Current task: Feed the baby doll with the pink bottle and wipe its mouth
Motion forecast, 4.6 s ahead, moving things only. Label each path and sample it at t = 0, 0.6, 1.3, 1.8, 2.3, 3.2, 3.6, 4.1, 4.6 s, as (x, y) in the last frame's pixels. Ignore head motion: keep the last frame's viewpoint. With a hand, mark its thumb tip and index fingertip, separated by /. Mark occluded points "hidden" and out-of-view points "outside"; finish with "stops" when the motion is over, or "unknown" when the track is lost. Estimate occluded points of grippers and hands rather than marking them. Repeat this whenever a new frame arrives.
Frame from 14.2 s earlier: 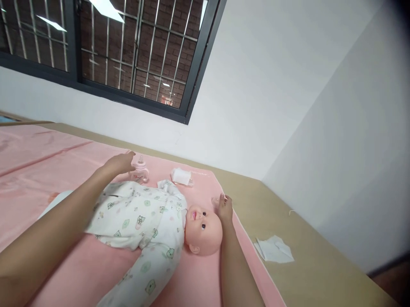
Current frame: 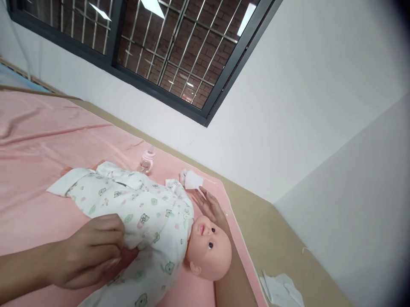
folded white tissue: (193, 180) (212, 201) (211, 210) (186, 226) (187, 236) (189, 231) (192, 227) (194, 224) (195, 229)
left hand: (109, 256)/(116, 272) (163, 176)/(162, 190) (220, 216)/(221, 213) (204, 227)/(187, 217) (198, 233)/(185, 221) (190, 220)/(190, 223) (192, 217)/(199, 219) (191, 215)/(200, 217) (193, 214)/(200, 227)
right hand: (203, 194)/(201, 189) (214, 192)/(217, 187) (226, 196)/(226, 178) (218, 187)/(216, 182) (205, 203)/(205, 202) stops

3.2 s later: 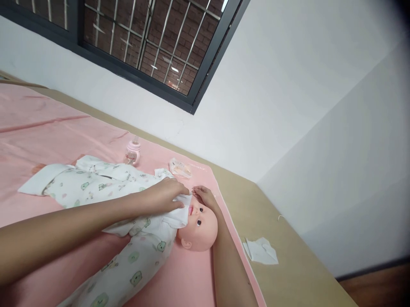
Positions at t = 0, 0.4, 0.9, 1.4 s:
folded white tissue: (179, 212) (182, 209) (184, 205) (185, 210)
left hand: (180, 202)/(180, 205) (181, 199)/(189, 201) (181, 198)/(190, 199) (182, 196)/(189, 207)

